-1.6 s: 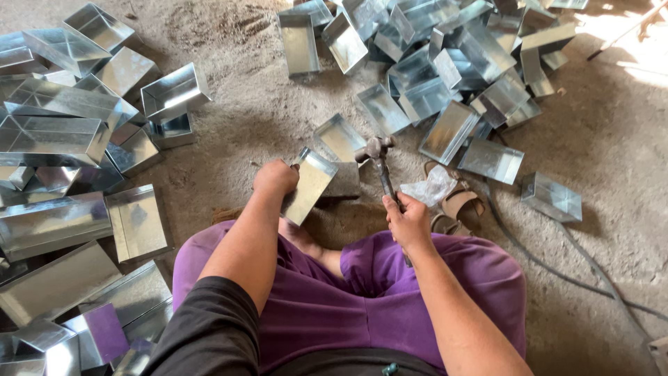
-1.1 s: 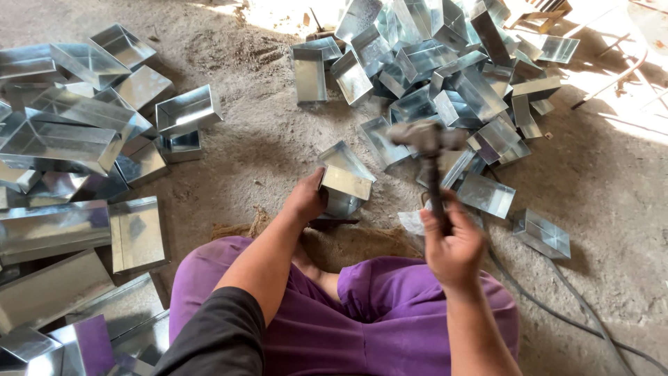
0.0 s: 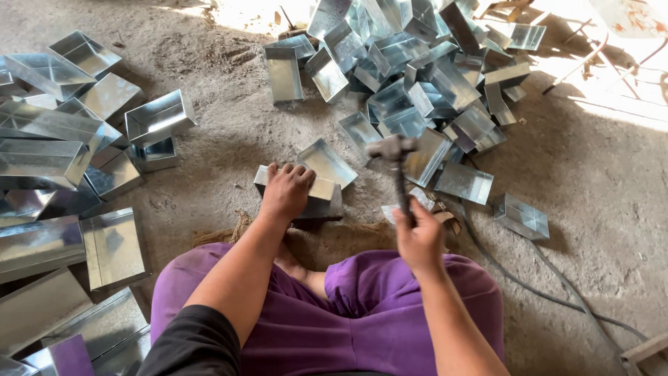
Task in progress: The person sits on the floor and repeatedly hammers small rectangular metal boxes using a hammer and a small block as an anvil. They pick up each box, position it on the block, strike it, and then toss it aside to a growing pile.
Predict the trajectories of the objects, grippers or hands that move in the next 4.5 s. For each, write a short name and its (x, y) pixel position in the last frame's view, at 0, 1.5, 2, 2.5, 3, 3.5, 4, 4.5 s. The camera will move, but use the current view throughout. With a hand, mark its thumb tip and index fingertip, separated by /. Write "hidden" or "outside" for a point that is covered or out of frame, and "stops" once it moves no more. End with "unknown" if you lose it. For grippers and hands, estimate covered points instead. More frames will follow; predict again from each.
ball-peen hammer: (400, 175) (362, 194) (379, 191) (352, 210) (509, 200) (362, 215) (345, 223) (340, 218)
small rectangular metal box: (301, 191) (297, 192) (299, 191) (301, 190) (286, 205) (287, 195) (298, 164) (280, 163)
left hand: (308, 179)/(311, 177) (304, 182)/(313, 179) (304, 187)/(294, 163) (301, 220)/(295, 165) (295, 200)/(268, 184) (295, 208)/(272, 161) (297, 195)/(287, 140) (274, 184)/(290, 140)
right hand: (395, 209)/(396, 204) (370, 221)/(375, 206) (379, 220)/(382, 210) (362, 232)/(366, 215) (454, 220)/(462, 202) (358, 232)/(358, 235) (344, 245)/(351, 238) (344, 246)/(350, 229)

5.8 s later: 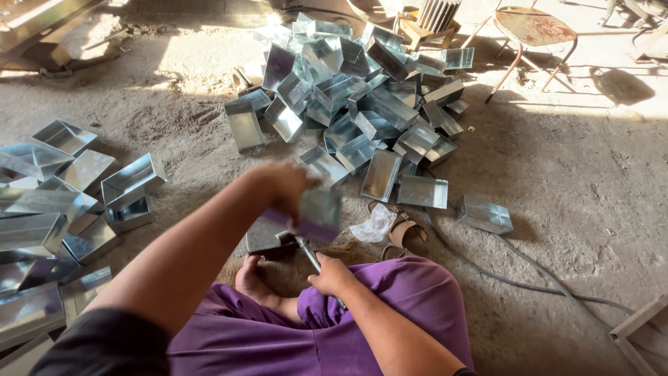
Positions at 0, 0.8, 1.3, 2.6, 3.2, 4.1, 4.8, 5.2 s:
ball-peen hammer: (309, 254) (314, 251) (318, 223) (316, 240) (312, 246) (334, 223) (334, 226) (332, 228)
small rectangular metal box: hidden hidden hidden (119, 233) (213, 247) (264, 217) (269, 215) (269, 215)
small rectangular metal box: hidden hidden hidden (180, 218) (163, 226) (196, 224) stops
small rectangular metal box: hidden hidden hidden hidden hidden (192, 262) (211, 259) (172, 255)
left hand: (292, 231)/(320, 185) (36, 316)/outside outside (188, 228)/(175, 236) (186, 228)/(167, 228) (237, 239)/(246, 231) (213, 243)/(208, 232) (209, 219)/(195, 203)
right hand: (309, 277)/(320, 249) (310, 266)/(318, 240) (314, 243)/(325, 215) (314, 260)/(323, 231) (306, 264)/(315, 233) (326, 234)/(329, 233) (327, 236)/(334, 223) (325, 236)/(332, 223)

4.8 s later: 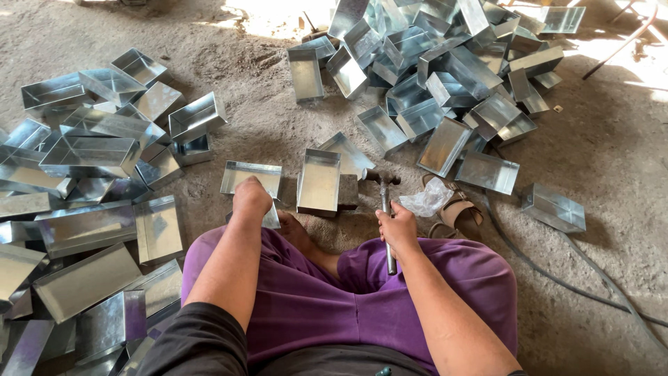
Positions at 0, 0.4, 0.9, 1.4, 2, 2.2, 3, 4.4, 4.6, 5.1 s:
ball-peen hammer: (385, 204) (382, 206) (380, 203) (405, 164) (406, 156) (546, 132) (348, 154) (371, 178) (376, 182) (357, 200)
small rectangular metal box: (319, 182) (319, 182) (316, 183) (316, 182) (343, 185) (347, 186) (353, 184) (305, 191) (308, 188) (309, 184)
small rectangular metal box: (259, 216) (224, 209) (234, 202) stops
left hand: (263, 201)/(258, 189) (261, 178)/(249, 160) (298, 181)/(296, 169) (315, 177)/(320, 172) (319, 185)/(321, 169) (325, 187)/(324, 168) (327, 187)/(327, 172) (302, 174)/(314, 169) (307, 182)/(304, 164) (313, 212)/(306, 159)
right hand: (377, 214)/(385, 200) (374, 213)/(384, 200) (375, 218)/(390, 201) (397, 192)/(408, 170) (407, 187)/(422, 165) (491, 157)/(494, 157) (356, 176)/(358, 149) (374, 202)/(383, 186) (376, 205)/(385, 188) (366, 218)/(370, 202)

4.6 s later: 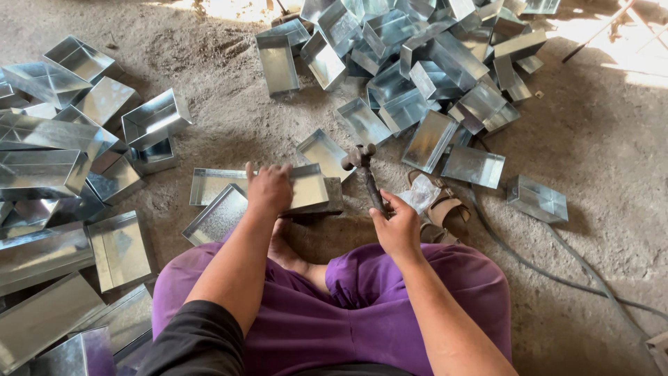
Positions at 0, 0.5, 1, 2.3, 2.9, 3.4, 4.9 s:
ball-peen hammer: (372, 183) (351, 201) (483, 158) (373, 179) (363, 183) (369, 183) (388, 172)
small rectangular metal box: (295, 188) (296, 184) (280, 201) (291, 185) (288, 185) (299, 188) (332, 173)
left hand: (295, 182)/(289, 162) (302, 215)/(292, 156) (284, 192)/(260, 176) (292, 218)/(285, 160) (312, 176)/(279, 156) (272, 180)/(272, 157) (310, 167)/(310, 154)
right hand: (372, 207)/(381, 189) (362, 220)/(365, 203) (445, 199)/(456, 190) (375, 206)/(382, 191) (367, 209)/(373, 194) (371, 209)/(377, 194) (390, 194)/(397, 185)

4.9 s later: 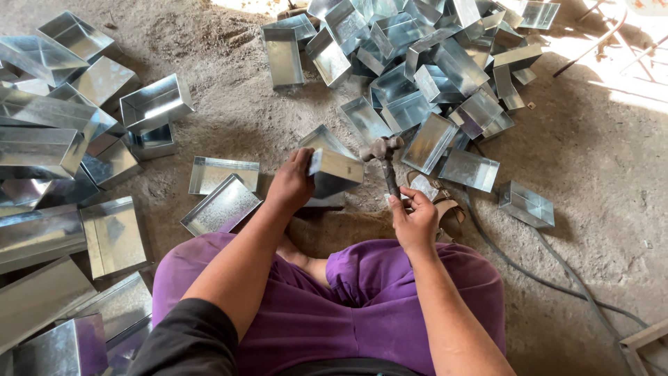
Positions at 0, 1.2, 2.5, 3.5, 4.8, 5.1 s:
ball-peen hammer: (389, 175) (379, 146) (369, 183) (433, 167) (400, 172) (421, 179)
small rectangular metal box: (334, 173) (342, 177) (297, 186) (286, 200) (317, 164) (311, 164)
left hand: (313, 167)/(313, 154) (316, 175)/(317, 161) (301, 168)/(300, 168) (296, 197)/(271, 168) (317, 198)/(293, 143) (317, 198)/(289, 144)
right hand: (390, 198)/(397, 189) (380, 180)/(388, 162) (373, 210)/(381, 195) (425, 200)/(434, 187) (402, 202)/(404, 195) (413, 213)/(415, 208)

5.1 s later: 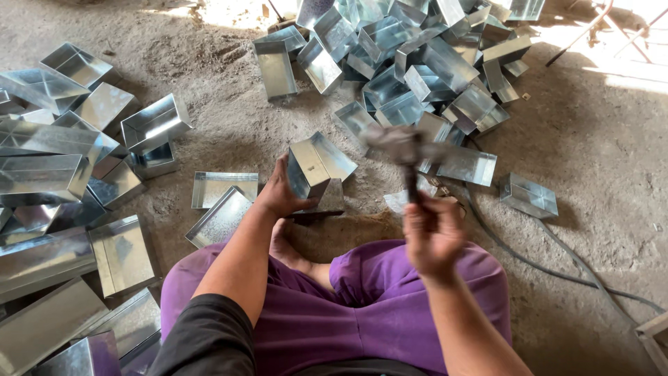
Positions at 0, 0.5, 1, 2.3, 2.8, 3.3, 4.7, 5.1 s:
ball-peen hammer: (410, 175) (412, 173) (346, 188) (368, 202) (364, 204) (361, 196) (354, 226) (351, 227)
small rectangular metal box: (308, 170) (303, 186) (275, 204) (296, 202) (290, 204) (291, 194) (338, 215) (442, 49)
left hand: (316, 203)/(284, 153) (306, 192)/(292, 160) (285, 196)/(272, 182) (274, 200)/(280, 155) (300, 188)/(292, 174) (293, 224)/(287, 168) (324, 252)/(333, 184) (411, 49)/outside
right hand: (405, 209)/(407, 204) (417, 207)/(423, 190) (353, 207)/(356, 203) (365, 212)/(368, 207) (363, 215)/(366, 207) (364, 217)/(370, 204) (350, 240)/(355, 217) (348, 242)/(354, 219)

